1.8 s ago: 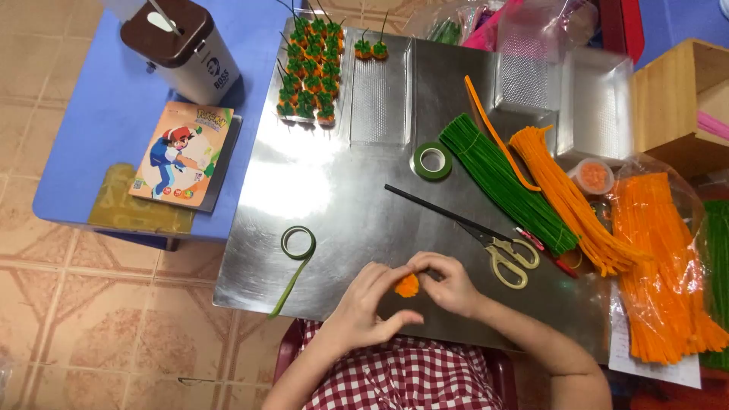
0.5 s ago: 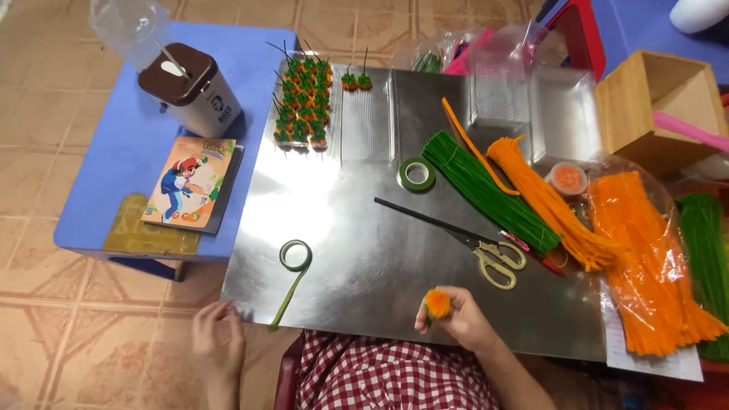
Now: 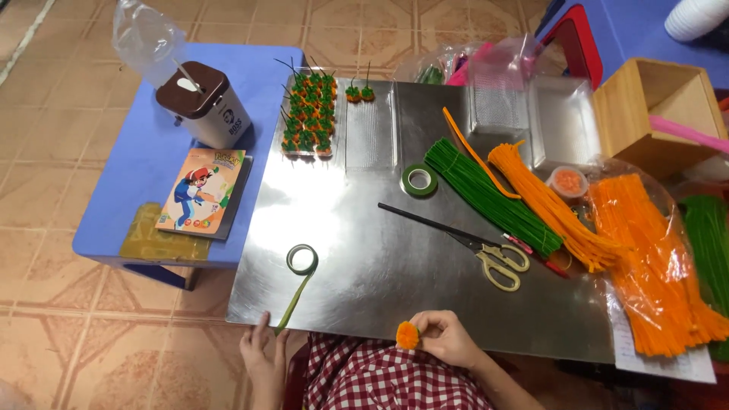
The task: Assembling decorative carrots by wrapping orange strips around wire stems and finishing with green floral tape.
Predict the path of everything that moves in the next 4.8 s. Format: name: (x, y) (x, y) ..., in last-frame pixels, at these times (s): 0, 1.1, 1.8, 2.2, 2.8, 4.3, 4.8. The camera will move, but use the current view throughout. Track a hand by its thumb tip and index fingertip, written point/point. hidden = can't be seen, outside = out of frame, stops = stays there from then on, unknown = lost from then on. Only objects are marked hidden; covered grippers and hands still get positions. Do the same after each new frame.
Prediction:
orange pipe-cleaner carrot with green leaves and wire stem: (408, 335) (406, 242) (402, 226) (398, 234) (399, 232) (391, 230) (391, 225)
left hand: (287, 329)/(267, 309) (369, 276)/(369, 290) (399, 243)/(396, 243) (404, 241)/(405, 238) (401, 240)/(401, 243) (397, 241)/(395, 243) (392, 232)/(395, 230)
right hand: (404, 343)/(415, 341) (402, 258)/(399, 259) (400, 239)/(402, 237) (404, 242)/(402, 237) (402, 241)/(405, 238) (396, 239)/(398, 237) (399, 235)/(396, 235)

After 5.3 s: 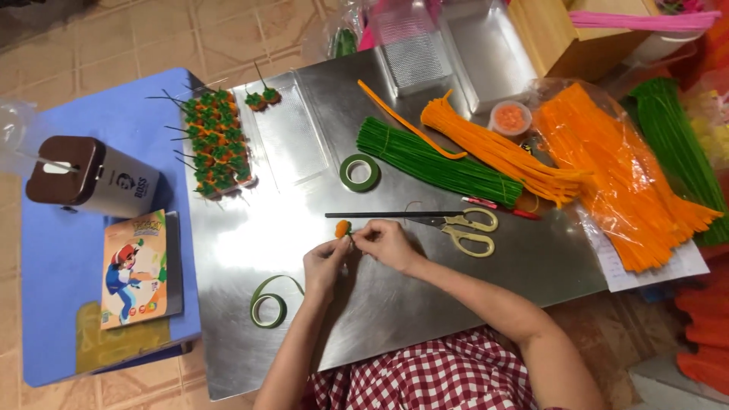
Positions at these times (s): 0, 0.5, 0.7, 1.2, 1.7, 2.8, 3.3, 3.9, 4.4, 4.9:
orange pipe-cleaner carrot with green leaves and wire stem: (343, 229) (340, 230) (348, 230) (347, 230) (353, 237) (354, 232) (364, 230) (358, 232) (363, 223) (360, 221)
left hand: (351, 239)/(350, 245) (348, 236)/(348, 237) (354, 237)/(354, 240) (355, 237)/(354, 242) (356, 243)/(360, 249) (360, 245)/(361, 239) (367, 247)/(362, 247) (362, 243)/(358, 241) stops
right hand: (350, 239)/(352, 234) (353, 240)/(352, 239) (360, 238)/(356, 241) (352, 247)/(359, 245) (361, 246)/(358, 243) (352, 245)/(356, 231) (354, 244)/(364, 246) (359, 245)/(364, 255) (360, 234)/(371, 238) (357, 234)/(358, 234)

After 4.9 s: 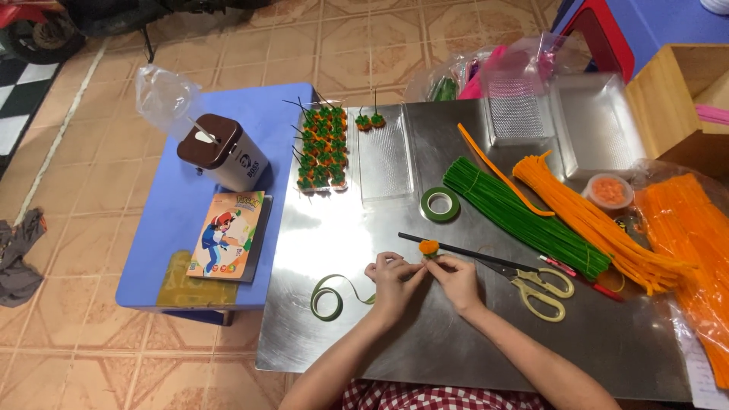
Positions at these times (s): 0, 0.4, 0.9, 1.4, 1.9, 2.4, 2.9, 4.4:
orange pipe-cleaner carrot with green leaves and wire stem: (428, 248) (420, 243) (429, 242) (427, 240) (417, 242) (425, 235) (442, 231) (459, 249)
cream-handled scissors: (529, 284) (529, 284) (529, 284) (529, 284) (529, 284) (529, 284) (529, 284) (543, 306)
left hand: (426, 268)/(424, 268) (424, 266)/(424, 268) (428, 268)/(424, 268) (423, 265)/(423, 265) (419, 268)/(421, 270) (423, 270)/(423, 269) (430, 273)/(428, 272) (436, 281)/(433, 282)
right hand: (422, 260)/(422, 260) (413, 262)/(419, 252) (420, 256)/(424, 256) (418, 254)/(416, 253) (409, 263)/(412, 260) (416, 257)/(425, 253) (422, 253)/(431, 254) (555, 333)/(566, 315)

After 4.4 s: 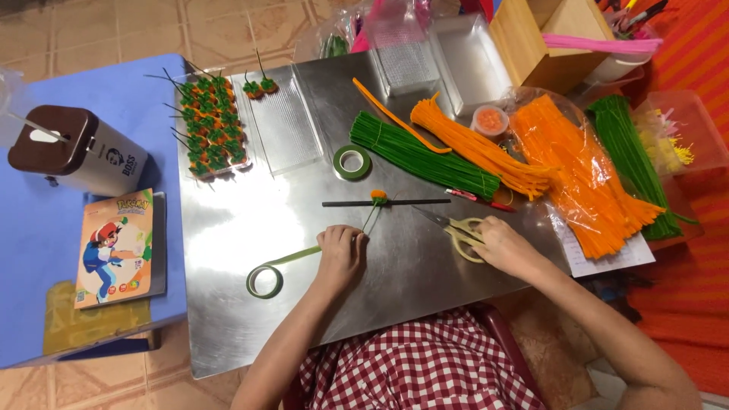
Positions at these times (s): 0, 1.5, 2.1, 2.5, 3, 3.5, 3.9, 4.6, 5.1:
orange pipe-cleaner carrot with green leaves and wire stem: (378, 198) (399, 206) (406, 226) (406, 226) (376, 194) (279, 77) (276, 78) stops
cream-handled scissors: (458, 230) (402, 270) (477, 254) (461, 225) (459, 218) stops
clear plastic tray with a few carrots: (282, 121) (282, 121) (282, 121) (282, 121) (282, 121) (282, 121) (282, 121) (284, 113) (262, 113)
left hand: (364, 234)/(362, 236) (366, 241)/(341, 210) (309, 212)/(303, 204) (305, 181)/(297, 168) (228, 195)/(213, 181) (217, 192)/(202, 180) (220, 196)/(193, 177) (219, 200)/(196, 181) (214, 199)/(187, 176)
right hand: (472, 250)/(478, 234) (388, 280)/(413, 295) (488, 271)/(490, 252) (460, 252)/(449, 233) (381, 214)/(376, 203) (284, 79)/(283, 74) (285, 82)/(285, 80) (298, 77)/(292, 55) (290, 134)/(286, 135)

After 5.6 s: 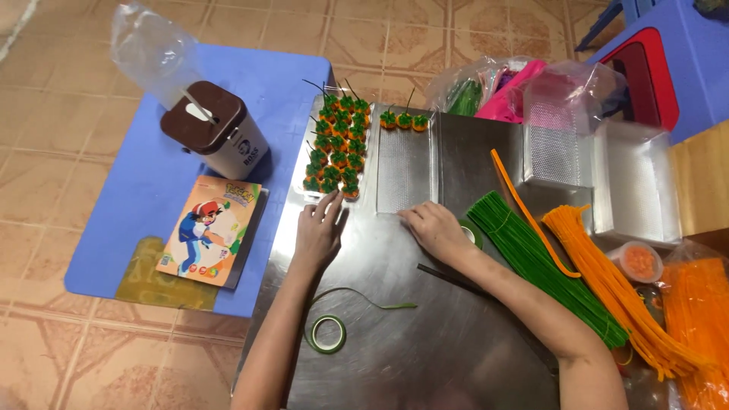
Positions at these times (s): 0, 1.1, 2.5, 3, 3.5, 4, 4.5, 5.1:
clear plastic tray full of finished carrots: (337, 147) (348, 246) (357, 250) (357, 248) (369, 267) stops
left hand: (346, 212)/(346, 192) (349, 345)/(342, 316) (373, 346)/(368, 310) (284, 288)/(313, 257) (352, 338)/(356, 309) (359, 333)/(357, 309) stops
right hand: (407, 221)/(400, 214) (402, 293)/(386, 282) (423, 257)/(422, 237) (420, 267)/(420, 255) (440, 239)/(436, 233) (439, 320)/(436, 303) (427, 321)/(426, 301) (423, 322)/(416, 300)

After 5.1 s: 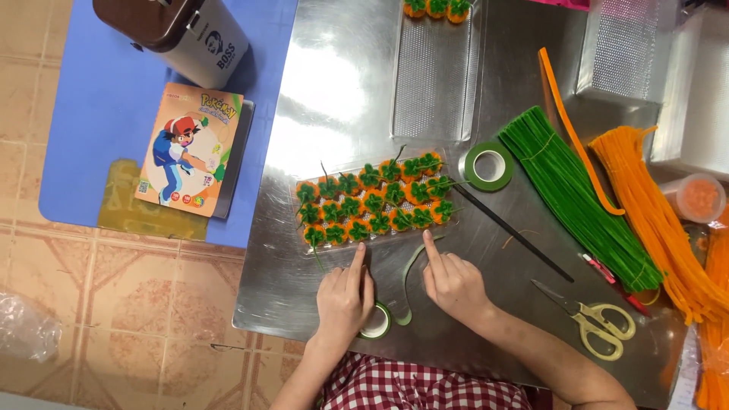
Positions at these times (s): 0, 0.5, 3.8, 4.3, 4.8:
clear plastic tray full of finished carrots: (374, 202) (374, 202) hidden (318, 141) (342, 90)
right hand: (433, 257)/(428, 235) (433, 257)/(428, 235) outside unknown

